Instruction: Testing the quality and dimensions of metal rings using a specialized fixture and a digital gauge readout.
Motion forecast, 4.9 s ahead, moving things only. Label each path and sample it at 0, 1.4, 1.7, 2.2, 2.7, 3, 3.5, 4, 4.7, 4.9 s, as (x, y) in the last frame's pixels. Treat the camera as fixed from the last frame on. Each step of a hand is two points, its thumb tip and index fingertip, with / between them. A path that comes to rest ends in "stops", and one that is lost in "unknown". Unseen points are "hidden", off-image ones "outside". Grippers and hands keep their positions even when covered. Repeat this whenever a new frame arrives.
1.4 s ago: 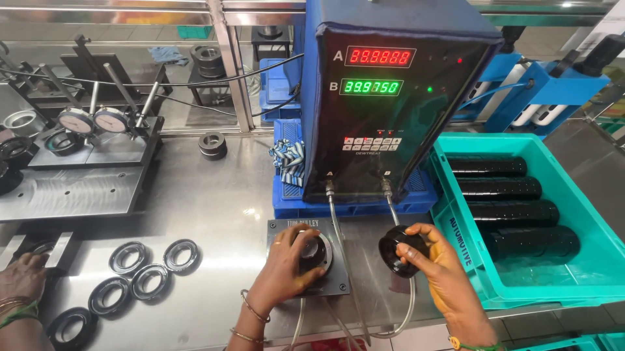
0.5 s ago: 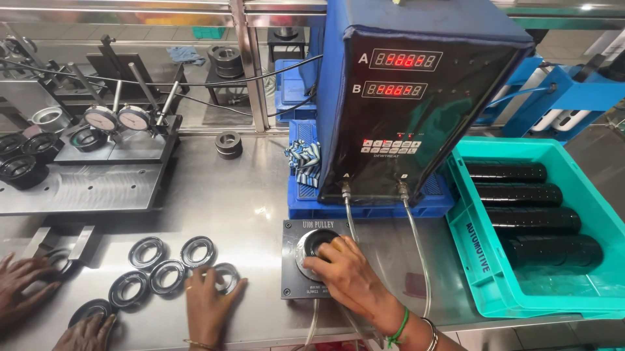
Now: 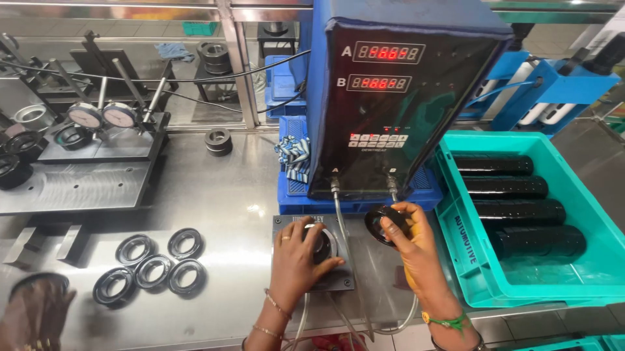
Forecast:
black metal ring: (314, 244) (224, 262) (199, 250) (156, 245) stops
black metal ring: (388, 224) (310, 251) (314, 248) (313, 248) (317, 247) (279, 227) (210, 254) (190, 249) stops
black metal ring: hidden hidden hidden (519, 255) (520, 264) (517, 258) (520, 235) (294, 245) (314, 256) (314, 257)
black metal ring: hidden hidden hidden hidden hidden hidden hidden hidden (390, 231) (433, 235)
left hand: (338, 257)/(318, 224) (243, 269)/(219, 273) (221, 250)/(200, 247) (320, 273)/(303, 227) (332, 264)/(315, 230) (253, 268)/(240, 251) (233, 257)/(212, 262) (271, 244)/(260, 233) (340, 259)/(317, 226) (313, 272)/(308, 232)
right hand: (385, 222)/(393, 209) (304, 269)/(309, 250) (483, 219)/(482, 213) (504, 261)/(515, 245) (504, 262)/(537, 246) (500, 267)/(512, 251) (538, 230)/(551, 218) (309, 259)/(309, 238) (384, 229)/(392, 215) (432, 233)/(439, 218)

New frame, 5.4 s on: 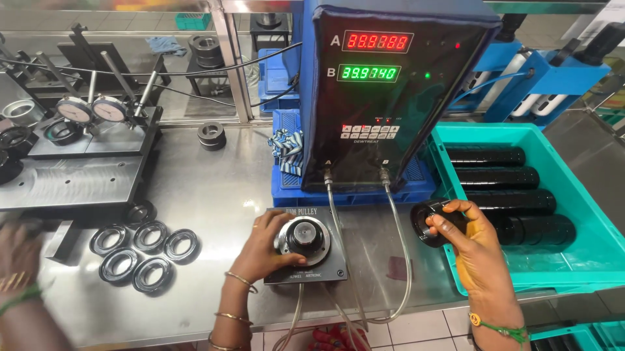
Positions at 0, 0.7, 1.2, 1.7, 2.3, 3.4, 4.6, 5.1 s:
black metal ring: (304, 237) (245, 213) (191, 255) (100, 273) stops
black metal ring: (435, 222) (307, 224) (302, 238) (305, 240) (307, 233) (140, 260) stops
black metal ring: hidden hidden hidden (390, 222) (374, 216) (296, 243) (261, 223) (177, 260)
black metal ring: hidden hidden hidden hidden hidden (511, 236) (504, 213) (293, 228)
left hand: (305, 264)/(294, 217) (265, 220)/(239, 228) (212, 258)/(188, 260) (322, 255)/(298, 216) (325, 249)/(308, 223) (261, 227)/(245, 214) (280, 231)/(251, 232) (205, 258)/(179, 259)
right hand: (438, 221)/(446, 210) (302, 237)/(299, 215) (307, 244)/(308, 225) (388, 218)/(397, 209) (369, 209)/(379, 209) (502, 246)/(514, 221) (512, 218)/(527, 205) (289, 257)/(288, 246)

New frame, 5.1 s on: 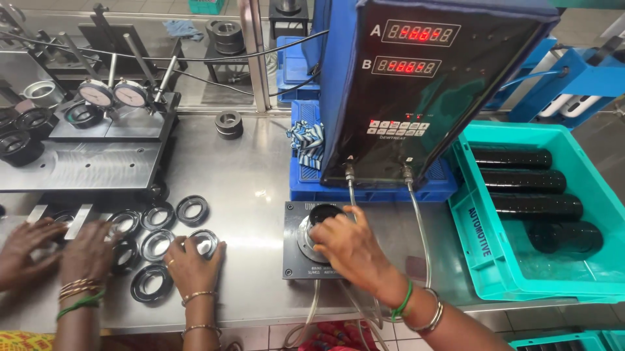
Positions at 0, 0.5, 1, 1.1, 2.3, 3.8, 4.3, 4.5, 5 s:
black metal ring: (324, 219) (330, 230) (331, 232) (331, 228) (335, 233) (207, 227) stops
black metal ring: hidden (387, 221) (479, 212) (539, 209) (541, 220) (379, 217) (366, 225) (353, 218) (241, 232)
black metal ring: hidden hidden hidden hidden hidden (565, 251) (555, 258) (560, 239) (412, 216)
left hand: (227, 245)/(202, 244) (355, 245)/(328, 209) (351, 238)/(327, 216) (349, 240)/(325, 211) (348, 253)/(331, 211) (354, 245)/(340, 212) (350, 247)/(333, 215) (340, 234)/(317, 223) (258, 235)/(238, 231)
right hand: (317, 248)/(317, 237) (374, 216)/(386, 206) (480, 207)/(498, 198) (537, 204)/(559, 200) (541, 215)/(552, 216) (553, 256)/(573, 239) (552, 255)/(556, 245) (565, 236)/(564, 230) (406, 228)/(419, 200)

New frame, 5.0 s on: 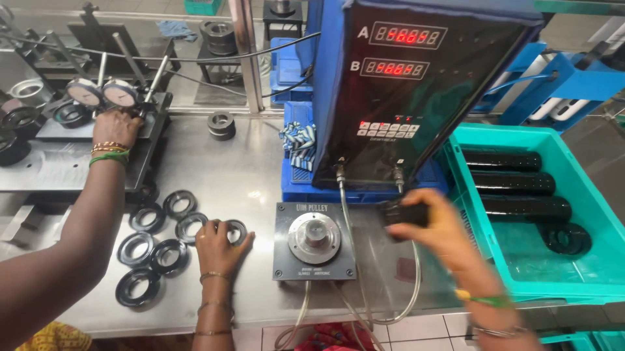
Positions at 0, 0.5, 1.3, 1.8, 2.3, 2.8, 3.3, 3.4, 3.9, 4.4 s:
black metal ring: (231, 232) (208, 232) stops
black metal ring: (402, 218) (298, 228) (326, 237) (334, 236) (264, 214) (225, 230) (238, 237) stops
black metal ring: hidden hidden (534, 239) (523, 233) (334, 215) (315, 232) (322, 232) (319, 233) (328, 233) (250, 233)
black metal ring: hidden hidden hidden hidden hidden (351, 217) (536, 238) (528, 236) (490, 215) (318, 226)
left hand: (251, 236)/(230, 232) (267, 223)/(254, 216) (327, 258)/(313, 218) (340, 254)/(319, 216) (285, 220)/(257, 229) (249, 236)/(229, 224) (336, 255)/(319, 209) (322, 257)/(310, 211) (338, 247)/(320, 221) (265, 231)/(241, 240)
right hand: (397, 230)/(411, 203) (317, 249)/(297, 246) (542, 224)/(560, 225) (534, 225)/(543, 225) (326, 234)/(326, 217) (351, 217)/(350, 203) (539, 226)/(548, 218) (535, 225)/(543, 219) (486, 211)/(493, 208) (299, 250)/(306, 239)

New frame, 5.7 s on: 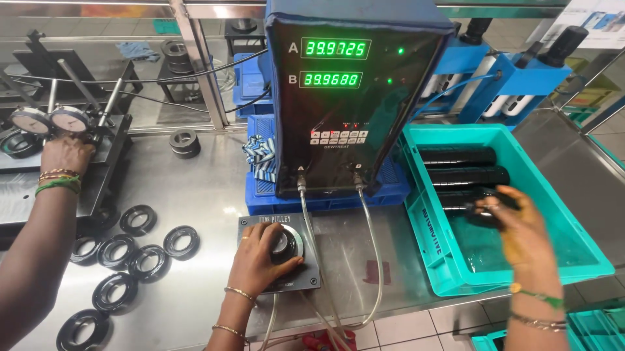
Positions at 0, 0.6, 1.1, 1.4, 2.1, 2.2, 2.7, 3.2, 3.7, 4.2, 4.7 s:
black metal ring: (280, 245) (201, 271) (178, 256) (170, 260) stops
black metal ring: (488, 210) (265, 235) (263, 240) (272, 244) (280, 245) (279, 246) (283, 247) (275, 237) (183, 288) (122, 284) (124, 303)
black metal ring: hidden hidden hidden (326, 219) (477, 221) (477, 219) (477, 221) (417, 207) (275, 244) (279, 243) (287, 241)
left hand: (300, 260)/(280, 226) (222, 270)/(198, 276) (201, 253)/(182, 239) (269, 240)/(250, 219) (302, 252)/(277, 222) (296, 257)/(274, 222) (297, 261)/(283, 223) (296, 248)/(271, 233) (209, 284)/(182, 295) (160, 270)/(144, 268) (309, 256)/(286, 224)
right hand: (488, 203)/(497, 188) (273, 261)/(249, 245) (276, 262)/(252, 256) (319, 222)/(316, 203) (475, 208)/(484, 200) (474, 208)/(483, 200) (475, 204)/(483, 204) (411, 213)/(421, 205) (258, 265)/(266, 251) (455, 188)/(447, 171) (447, 217)/(451, 205)

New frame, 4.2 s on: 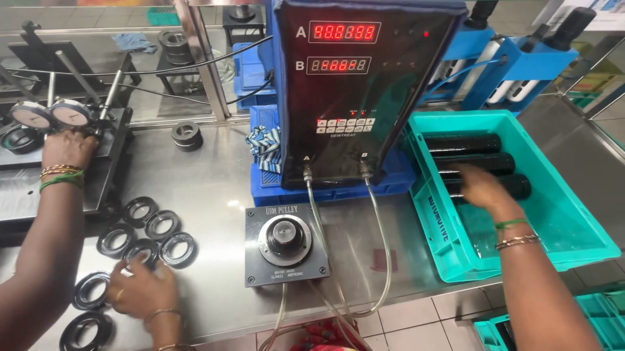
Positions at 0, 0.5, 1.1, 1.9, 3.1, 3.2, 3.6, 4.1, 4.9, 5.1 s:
black metal ring: (132, 276) (134, 295) stops
black metal ring: (285, 235) (294, 233) (287, 228) (198, 246) (155, 247) stops
black metal ring: hidden (466, 207) (474, 186) (278, 225) (289, 240) (288, 238) (216, 232) (190, 244) (188, 250) (188, 250)
black metal ring: hidden hidden hidden hidden (483, 212) (459, 205) (284, 222) (277, 235) (287, 239) (288, 238)
left hand: (168, 262)/(152, 260) (317, 248)/(294, 216) (305, 241)/(279, 230) (223, 246)/(200, 249) (310, 258)/(292, 219) (309, 253)/(289, 222) (243, 233)/(215, 245) (218, 245)/(195, 242) (292, 265)/(268, 221) (310, 255)/(284, 216)
right hand: (462, 179)/(454, 162) (453, 209)/(457, 197) (481, 187)/(483, 168) (280, 251)/(265, 239) (483, 207)/(498, 200) (453, 207)/(468, 194) (279, 243)/(276, 225) (281, 240)/(272, 228) (483, 197)/(487, 192) (494, 195)/(501, 192)

